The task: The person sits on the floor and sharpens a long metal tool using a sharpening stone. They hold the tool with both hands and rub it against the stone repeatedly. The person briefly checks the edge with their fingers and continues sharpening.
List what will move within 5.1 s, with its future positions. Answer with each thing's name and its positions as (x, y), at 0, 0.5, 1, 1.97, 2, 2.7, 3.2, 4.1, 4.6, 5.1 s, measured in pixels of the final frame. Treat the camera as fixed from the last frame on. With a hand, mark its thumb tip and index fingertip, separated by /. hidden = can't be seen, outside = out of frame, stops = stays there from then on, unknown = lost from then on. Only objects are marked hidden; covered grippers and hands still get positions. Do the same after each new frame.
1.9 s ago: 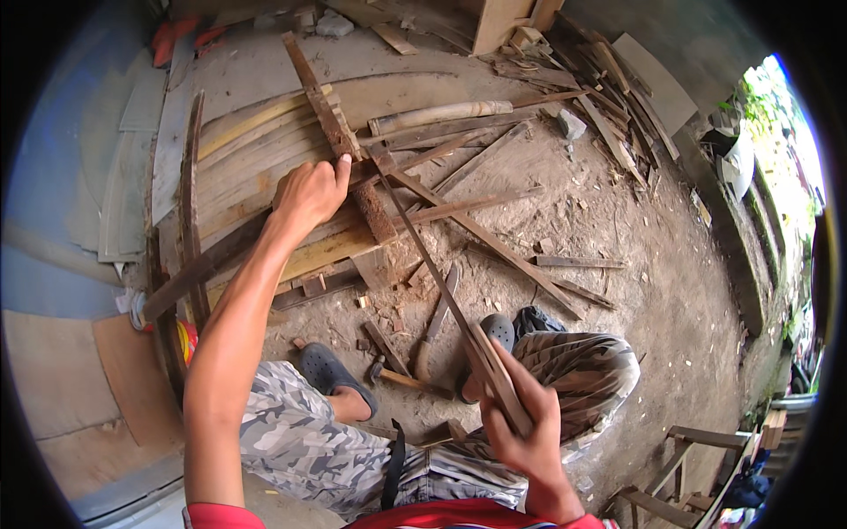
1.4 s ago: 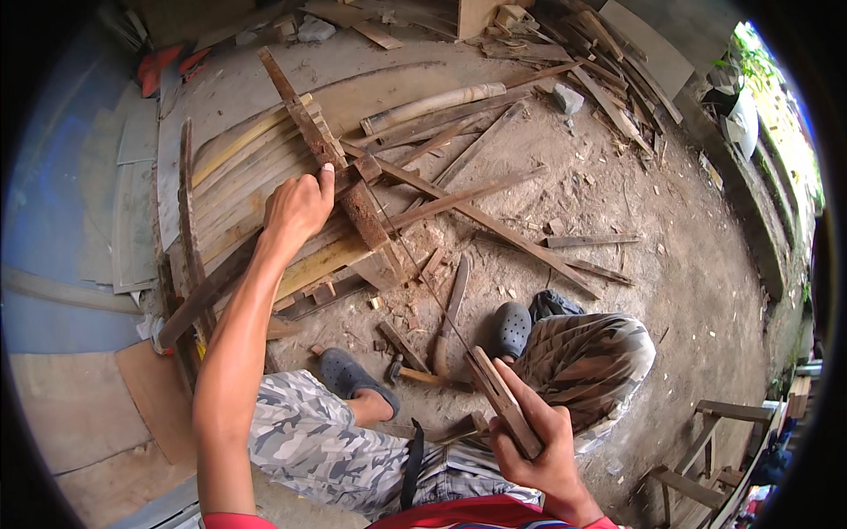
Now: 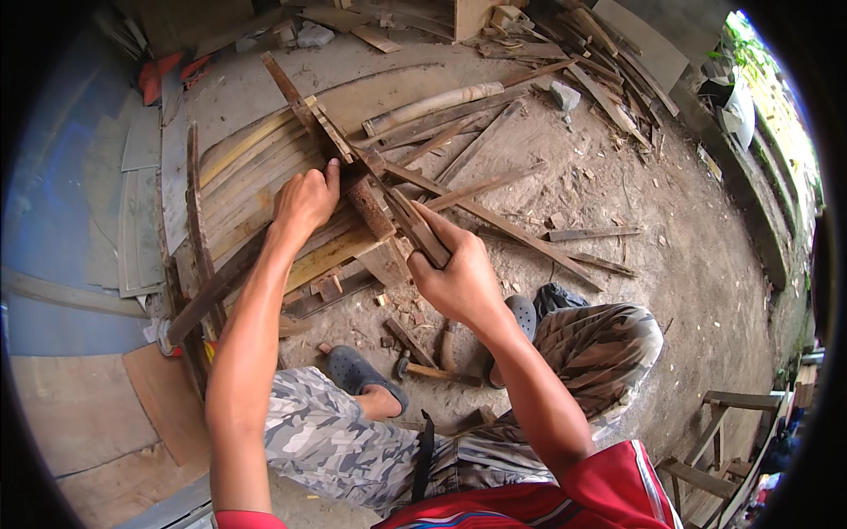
hand saw with wooden handle: (380, 188) (528, 303) (523, 145) (470, 177) (471, 172) (494, 186) (519, 195) (506, 175) (504, 200) (473, 254)
long dark wooden stick: (249, 257) (249, 261) (341, 242) (335, 307) (336, 304) (340, 323) (325, 331) (274, 282) (256, 255) (267, 261)
left hand: (336, 157)/(316, 200) (329, 158)/(311, 208) (359, 165)/(355, 234) (453, 288)/(421, 240) (453, 289)/(428, 235) (464, 277)/(443, 216) (456, 288)/(446, 230) (404, 210)/(362, 227) (388, 204)/(330, 217) (356, 182)/(341, 214)
right hand: (423, 262)/(427, 209) (569, 419)/(584, 365) (516, 217)/(513, 192) (487, 265)/(485, 232) (488, 266)/(486, 234) (481, 250)/(482, 229) (482, 227)/(492, 226) (501, 250)/(502, 222) (508, 271)/(520, 221) (513, 340)/(522, 283)

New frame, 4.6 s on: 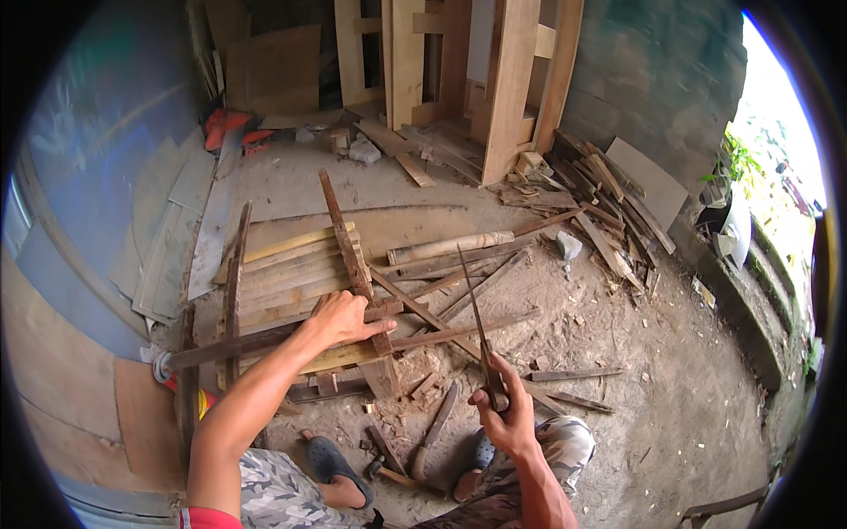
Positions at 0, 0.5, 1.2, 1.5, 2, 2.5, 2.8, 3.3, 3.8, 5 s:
hand saw with wooden handle: (483, 341) (452, 379) (437, 410) (427, 372) (445, 403) (417, 375) (476, 445) (481, 420) (455, 411) (462, 434)
long dark wooden stick: (282, 336) (288, 344) (287, 347) (287, 345) (291, 349) (284, 345) (278, 345) (348, 336) (367, 333) (313, 419)
left hand: (395, 329)/(347, 327) (374, 306)/(356, 327) (371, 300)/(356, 328) (376, 298)/(363, 327) (376, 302)/(365, 331) (369, 297)/(354, 323) (376, 300)/(350, 316) (418, 334)/(374, 338) (410, 329)/(370, 352) (276, 414)/(299, 396)
right hand: (476, 396)/(493, 359) (471, 448)/(486, 406) (455, 489)/(465, 451) (438, 435)/(452, 401) (460, 477)/(469, 440) (426, 433)/(439, 386) (501, 528)/(517, 490) (470, 422)/(482, 401) (436, 434)/(450, 416) (422, 467)/(430, 464)

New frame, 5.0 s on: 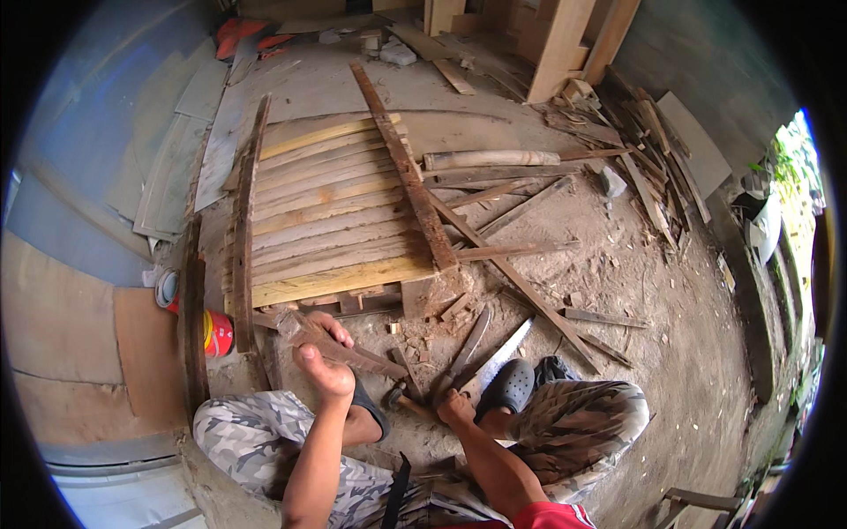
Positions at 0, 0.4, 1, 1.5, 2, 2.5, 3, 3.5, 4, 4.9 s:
long dark wooden stick: (347, 353) (340, 335) (336, 355) (343, 350) (350, 335) (360, 323) (375, 316) (377, 316) (375, 327) (387, 332)
machete with wooden handle: (463, 354) (465, 358) (465, 352) (495, 343) (568, 276) (443, 247) (400, 237) (363, 240) (359, 247) (370, 250)
left hand: (300, 350)/(328, 321) (309, 331)/(308, 300) (294, 348)/(300, 326) (324, 327)/(326, 323) (324, 330)/(357, 309) (341, 271)/(363, 288) (356, 270)/(380, 281) (332, 260)/(377, 279) (342, 269)/(385, 288) (352, 279)/(391, 300)
right hand: (442, 397)/(450, 393) (440, 396)/(449, 397) (434, 381)/(449, 382) (470, 356)/(468, 369) (526, 324)/(528, 324) (443, 350)/(452, 335) (403, 338)/(416, 325) (376, 350)/(397, 290) (372, 351)/(394, 291) (381, 359)/(397, 302)

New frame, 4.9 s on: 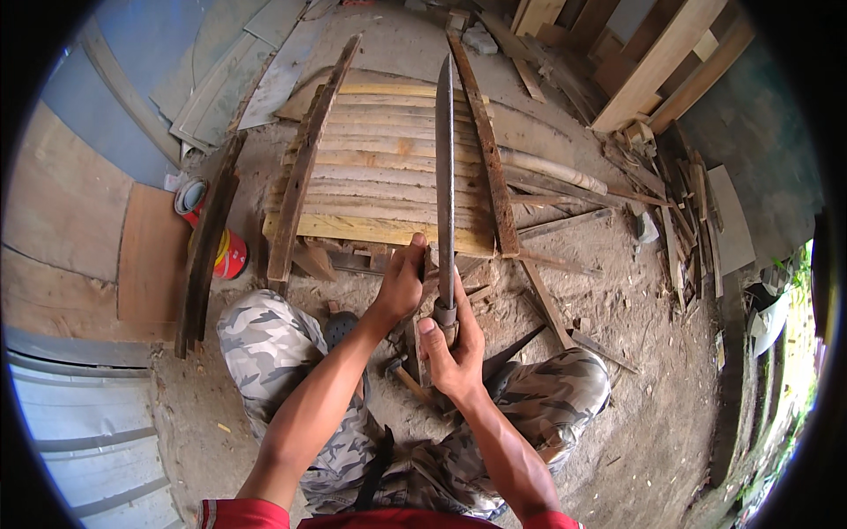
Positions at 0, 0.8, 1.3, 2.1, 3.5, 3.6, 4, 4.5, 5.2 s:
long dark wooden stick: (423, 298) (431, 297) (430, 287) (430, 296) (436, 313) (424, 307) (425, 310) (426, 304) (426, 303)
machete with wooden handle: (446, 212) (458, 212) (459, 225) (455, 238) (472, 255) (447, 263) (453, 268) (444, 259) (450, 262)
left hand: (407, 236)/(434, 268) (418, 237)/(440, 279) (417, 245)/(432, 282) (416, 267)/(435, 307) (421, 282)/(435, 311) (412, 276)/(427, 304) (417, 276)/(426, 308) (418, 279)/(428, 304) (417, 272)/(425, 300)
right hand: (424, 320)/(452, 270) (432, 321)/(454, 277) (431, 328)/(458, 283) (432, 347)/(457, 302) (443, 388)/(466, 333) (431, 374)/(451, 329) (435, 375)/(435, 357) (437, 373)/(441, 377) (437, 364)/(437, 380)

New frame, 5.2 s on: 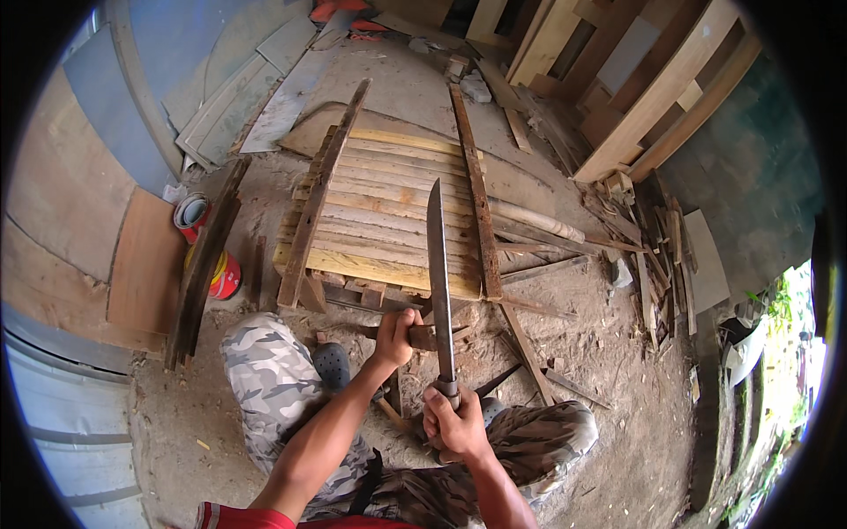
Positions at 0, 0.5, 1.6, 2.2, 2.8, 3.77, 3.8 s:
long dark wooden stick: (416, 337) (419, 338) (418, 350) (418, 358) (408, 355) (421, 354) (422, 354)
machete with wooden handle: (442, 302) (445, 301) (436, 308) (448, 305) (424, 318) (521, 304) (526, 301)
left hand: (409, 309)/(414, 335) (410, 308)/(417, 335) (413, 319)/(418, 348) (408, 328)/(416, 355) (404, 333)/(410, 357) (420, 328)/(426, 354) (420, 327)/(427, 353)
right hand: (427, 391)/(426, 405) (428, 390)/(430, 404) (425, 422)/(430, 426) (431, 430)/(434, 432) (411, 410)/(417, 416) (458, 400)/(471, 406) (462, 390)/(477, 397)

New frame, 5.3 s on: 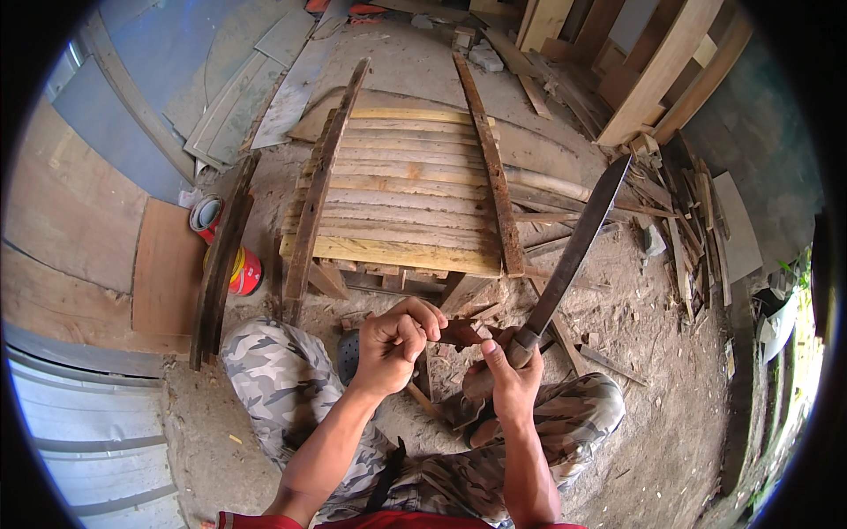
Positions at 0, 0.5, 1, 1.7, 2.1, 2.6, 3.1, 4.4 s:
long dark wooden stick: (450, 332) (449, 341) (443, 344) (430, 339) (430, 340) (429, 341) (437, 339) (414, 305)
machete with wooden handle: (565, 271) (555, 273) (549, 276) (530, 272) (530, 273) (529, 273) (528, 272) (541, 272)
left hand: (427, 343)/(409, 354) (435, 346)/(404, 358) (437, 343)/(405, 355) (423, 333)/(384, 344) (422, 334)/(379, 344) (421, 334)/(381, 342) (428, 321)/(436, 321) (396, 299)/(426, 292)
right hand: (486, 342)/(496, 337) (476, 348)/(485, 351) (469, 349)/(481, 350) (458, 344)/(473, 336) (459, 346)/(474, 335) (458, 346)/(472, 339) (455, 345)/(470, 335) (462, 334)/(478, 330)

